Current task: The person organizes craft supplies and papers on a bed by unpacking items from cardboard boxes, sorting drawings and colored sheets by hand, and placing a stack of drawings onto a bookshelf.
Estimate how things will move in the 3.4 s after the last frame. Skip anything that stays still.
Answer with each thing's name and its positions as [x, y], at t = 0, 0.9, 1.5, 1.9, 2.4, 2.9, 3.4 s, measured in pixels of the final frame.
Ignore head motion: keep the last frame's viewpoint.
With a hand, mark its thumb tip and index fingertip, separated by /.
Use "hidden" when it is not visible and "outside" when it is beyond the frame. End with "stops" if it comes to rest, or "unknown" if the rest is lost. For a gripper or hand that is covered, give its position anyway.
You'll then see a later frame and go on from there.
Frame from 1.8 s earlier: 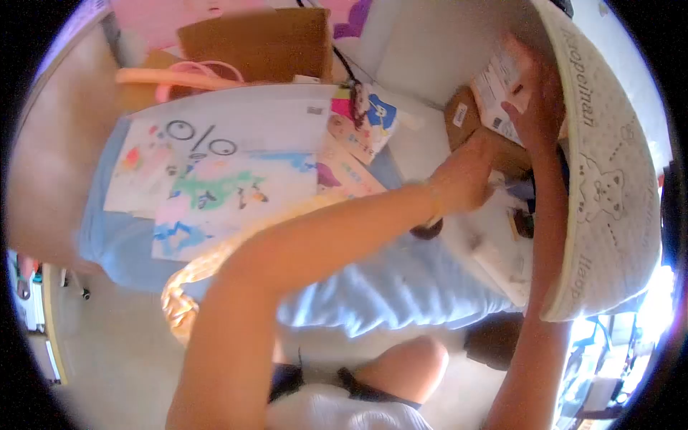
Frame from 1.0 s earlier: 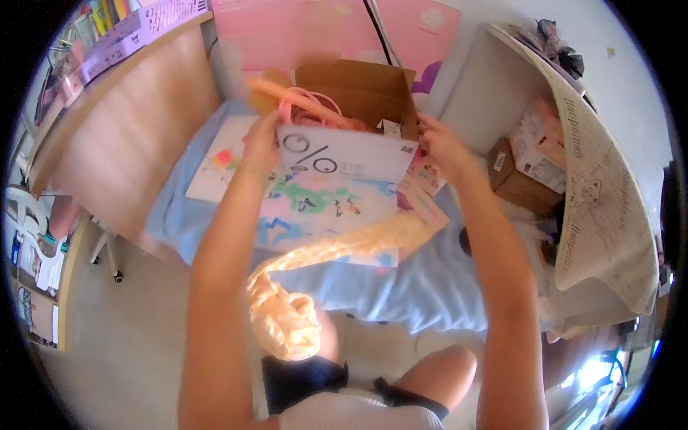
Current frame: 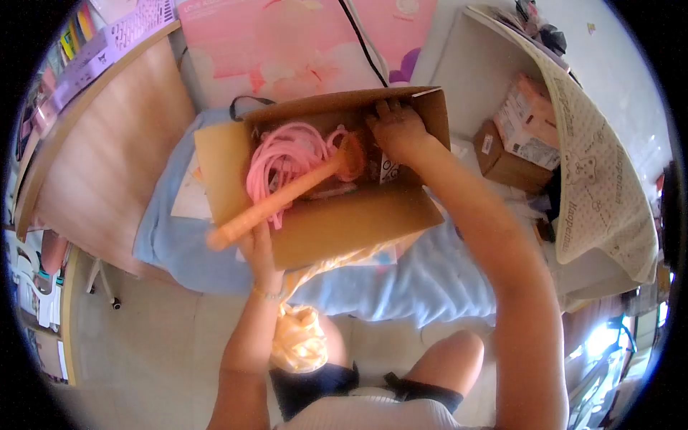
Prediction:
open white cardboard milk box: [328, 177] [328, 180] [332, 188] [333, 184] [329, 144] stops
small white and brown milk carton: [385, 164] [480, 194] [480, 194] [480, 194] [480, 194] [480, 194] [487, 186]
small white and brown milk carton: [331, 188] [331, 188] [306, 149] [320, 162] [505, 171] [490, 183] [516, 170]
left hand: [259, 215]/[257, 202] [263, 219]/[263, 205] [267, 238]/[270, 229] [283, 229]/[283, 205] [246, 186]/[250, 181] [246, 186]/[251, 182] [249, 192]/[251, 181]
right hand: [385, 136]/[374, 115] [511, 160]/[513, 143] [303, 168]/[303, 143] [319, 180]/[320, 160] [505, 192]/[513, 177] [489, 204]/[500, 184] [521, 203]/[524, 182]

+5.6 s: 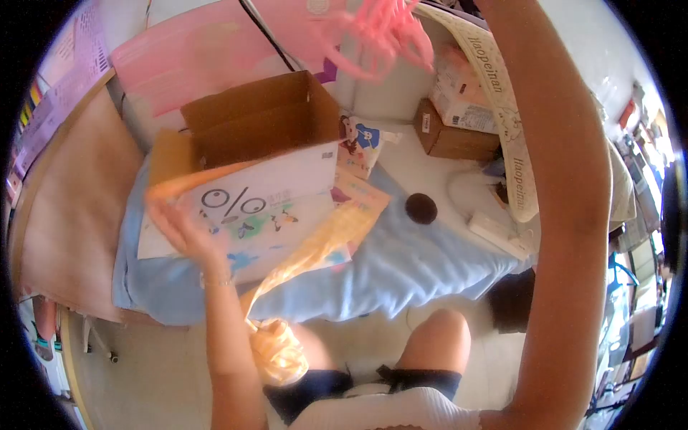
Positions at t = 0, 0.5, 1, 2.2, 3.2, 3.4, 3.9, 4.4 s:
open white cardboard milk box: hidden [252, 165] [251, 182] [253, 172] [207, 186] [208, 183] [203, 181] [201, 186]
pink resistance band: hidden [386, 74] [425, 115] [417, 151] [417, 151] [417, 151] [413, 154] [408, 141]
orange plastic massage stick: [210, 175] [210, 175] [236, 216] outside [399, 49] [414, 44] [442, 48] [442, 48]

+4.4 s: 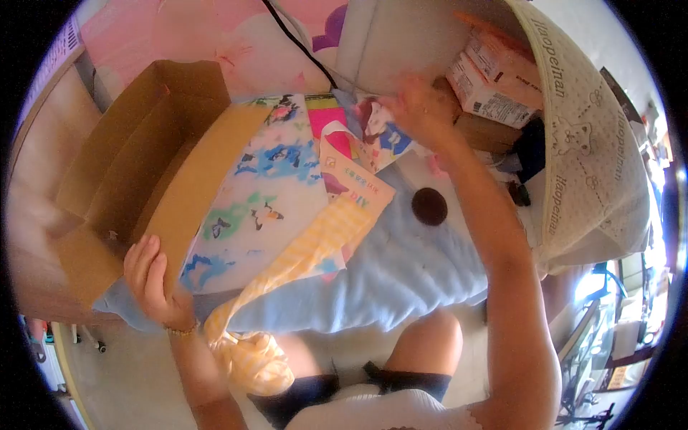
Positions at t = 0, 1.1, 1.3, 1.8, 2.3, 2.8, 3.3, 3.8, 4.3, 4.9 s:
open white cardboard milk box: [156, 188] [148, 167] [148, 167] [148, 167] [148, 167] [126, 142] [160, 140] [464, 344] [463, 350] [373, 324]
small pink and green packet: [222, 209] [222, 209] [222, 209] [222, 209] [222, 209] [222, 209] [222, 209] [222, 209] [410, 332] [524, 225]
yellow striped cloth: [263, 285] [263, 285] [274, 368] [235, 361] [233, 366] [286, 373] stops
blue and green painting: [258, 199] [258, 199] [253, 199] [241, 83] [196, 180] [215, 199] [215, 199] [215, 199] [215, 199] hidden
cartoon girl paper cutout: [382, 129] [373, 192] [350, 207] [385, 139] [325, 130] stops
pale pink craft booklet: [357, 188] [357, 188] [337, 228] [320, 130] [303, 182] [303, 182] [303, 182] hidden hidden hidden
left hand: [160, 265]/[158, 254] [332, 274]/[359, 252] [322, 271]/[338, 255] [183, 212]/[201, 194] [256, 262]/[265, 250] [110, 184]/[95, 163] unknown
right hand: [385, 105]/[404, 83] [394, 187]/[391, 192] [379, 192]/[377, 202] [425, 130]/[418, 133] [353, 148]/[363, 131] [391, 229]/[379, 219] [478, 239]/[449, 218] [590, 276]/[582, 259] [412, 332]/[407, 299] [520, 229]/[520, 215]

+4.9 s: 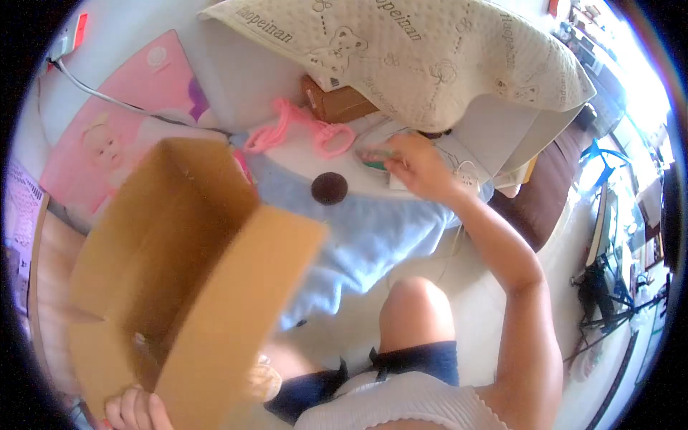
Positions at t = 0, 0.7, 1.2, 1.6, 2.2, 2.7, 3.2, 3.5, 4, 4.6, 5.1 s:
open white cardboard milk box: [188, 285] [184, 267] [183, 259] [200, 253] [213, 253] [212, 246] [209, 244] [208, 247] [206, 247] [206, 255] [138, 263]
small pink and green packet: [376, 158] [457, 139] stops
white power strip: [457, 177] [457, 164] [419, 179] [409, 181] [409, 181] [409, 181] [409, 181] [409, 181] [401, 186] [454, 152] [461, 167]
small black charger with cord: hidden hidden [447, 129] [447, 129] [427, 110] hidden hidden hidden hidden hidden hidden
left hand: [170, 405]/[153, 398] [163, 362]/[142, 353] [152, 342]/[139, 338] [152, 321]/[144, 313] [163, 308]/[154, 304] [159, 306]/[153, 305] [152, 307]/[151, 308] [156, 310]/[151, 307] [148, 309]/[138, 295] [154, 322]/[139, 314] [135, 319]/[126, 304]
right hand: [393, 161]/[388, 149] [421, 174]/[422, 143] [373, 175]/[375, 142] [459, 159]/[460, 154] [438, 128]/[435, 117] [408, 95]/[410, 88] [433, 124]/[431, 113] [424, 101]/[428, 89] [421, 178]/[407, 150] [459, 148]/[459, 136] [425, 162]/[411, 147]

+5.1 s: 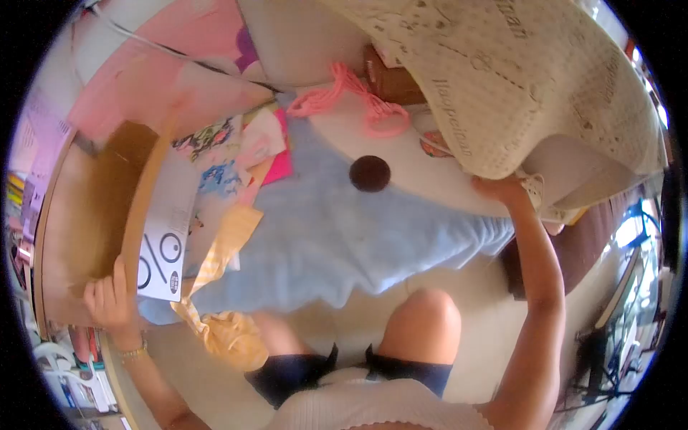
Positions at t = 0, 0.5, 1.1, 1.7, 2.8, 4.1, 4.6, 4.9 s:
open white cardboard milk box: [140, 215] [126, 220] stops
white power strip: [514, 188] [532, 189] hidden hidden hidden hidden hidden hidden
thick white power cable: [172, 52] [172, 52] [253, 101] [243, 112] [135, 124] [196, 37] [181, 26] [180, 37]
black power cable: [220, 70] [220, 70] [220, 70] [220, 70] [220, 70] [220, 70] [184, 17] outside
left hand: [123, 276]/[115, 260] [170, 164]/[191, 127] [293, 97]/[295, 91] [217, 122]/[214, 121] [177, 123]/[167, 127] [230, 15]/[245, 27] outside/[216, 3] outside/[214, 4]
right hand: [478, 172]/[467, 151] [478, 144]/[478, 120] [542, 219]/[548, 194] [519, 143]/[519, 116] [407, 88]/[402, 61] [407, 93]/[393, 59] [293, 62]/[294, 43] [212, 23]/[222, 6]

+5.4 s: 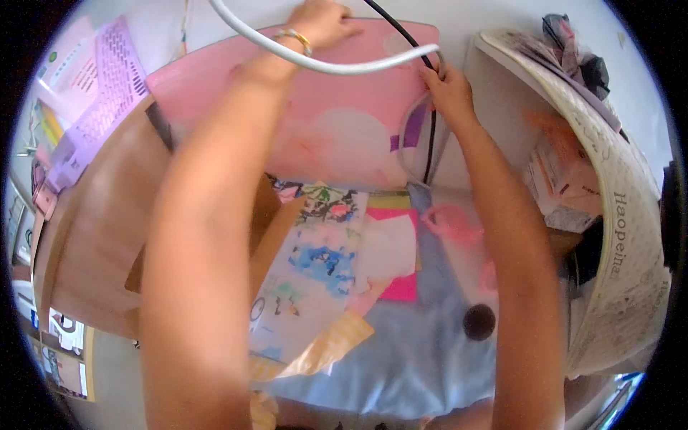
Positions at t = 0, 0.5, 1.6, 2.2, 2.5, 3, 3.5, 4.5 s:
thick white power cable: [360, 68] [375, 58] [360, 66] [369, 78] [374, 74] [419, 32] [404, 37] [316, 69]
black power cable: [425, 59] [437, 53] [442, 41] [429, 21] [432, 22] [440, 26] [434, 24] [242, 4]
left hand: [354, 30]/[344, 20] [356, 30]/[339, 29] [362, 31]/[363, 22] [365, 31]/[360, 23] [366, 32]/[362, 22] [364, 33]/[358, 26] [364, 35]/[358, 25] [360, 45]/[355, 27]
right hand: [422, 70]/[426, 76] [436, 58]/[437, 63] [438, 45]/[441, 32] [439, 37]/[439, 26] [440, 36]/[441, 28] [447, 28]/[442, 36] [441, 27]/[436, 34] [394, 20]/[407, 21]

